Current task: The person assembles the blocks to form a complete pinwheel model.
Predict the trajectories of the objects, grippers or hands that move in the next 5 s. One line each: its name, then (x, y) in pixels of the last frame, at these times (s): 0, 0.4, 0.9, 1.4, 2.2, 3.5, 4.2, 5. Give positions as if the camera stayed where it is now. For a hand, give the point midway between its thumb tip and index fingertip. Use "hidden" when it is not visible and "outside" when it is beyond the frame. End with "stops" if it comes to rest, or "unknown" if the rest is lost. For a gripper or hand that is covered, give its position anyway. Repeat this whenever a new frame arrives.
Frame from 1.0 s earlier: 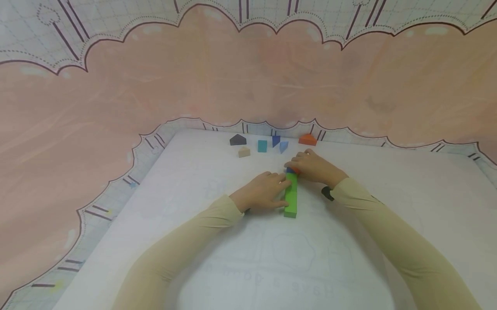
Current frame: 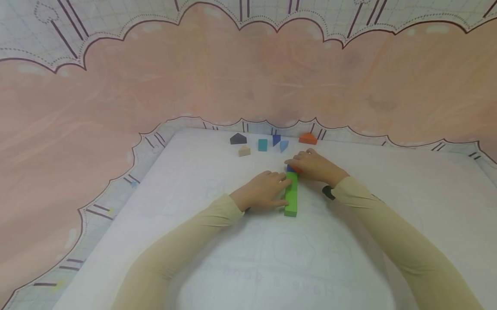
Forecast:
light blue triangular block: (283, 146) (283, 146) (283, 146) (283, 146) (283, 147) (289, 154) (292, 159) (294, 162)
right hand: (285, 170) (291, 168) (301, 166) (300, 159) (278, 147) (284, 153) (290, 158) (290, 165)

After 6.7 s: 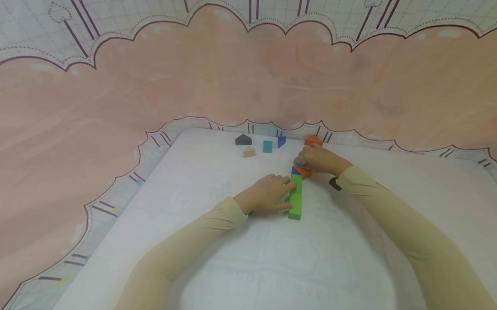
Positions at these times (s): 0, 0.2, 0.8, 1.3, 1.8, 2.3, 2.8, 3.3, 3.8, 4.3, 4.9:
orange triangular block: (313, 140) (313, 140) (313, 141) (311, 142) (308, 148) (302, 153) (297, 158) (297, 159) (300, 156) (299, 156) (295, 159)
right hand: (294, 167) (294, 166) (308, 144) (306, 142) (305, 148) (298, 151) (290, 157) (291, 159) (295, 152) (296, 153) (291, 157)

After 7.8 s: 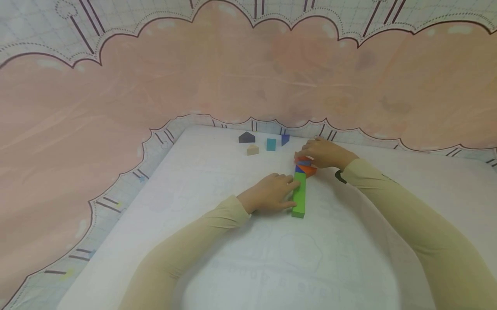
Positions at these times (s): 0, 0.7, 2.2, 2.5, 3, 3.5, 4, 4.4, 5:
orange triangular block: (301, 158) (301, 155) (308, 150) stops

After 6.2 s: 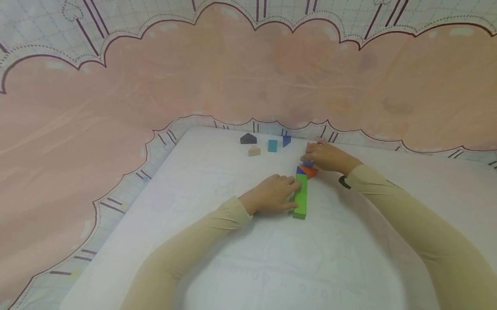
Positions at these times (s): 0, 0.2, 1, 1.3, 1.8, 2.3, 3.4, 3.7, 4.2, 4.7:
orange triangular block: (309, 148) (309, 148) (309, 148) (309, 148) (309, 148) (309, 148) (309, 148) (313, 151) (309, 153) (299, 156)
right hand: (303, 163) (300, 164) (295, 165) (296, 166) (296, 166) (296, 166) (301, 157) (308, 150) (302, 153) (294, 155)

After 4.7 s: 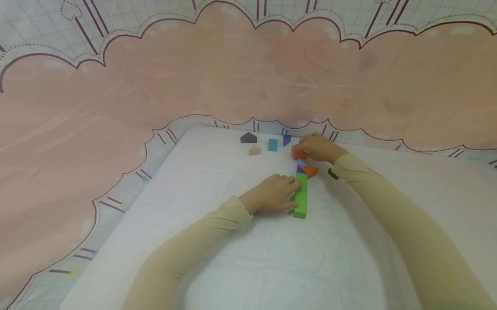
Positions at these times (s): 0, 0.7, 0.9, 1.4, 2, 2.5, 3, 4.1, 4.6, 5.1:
right hand: (295, 155) (293, 156) (294, 156) (298, 154) (303, 156) (303, 156) (308, 154) (294, 158) (291, 158) (295, 158)

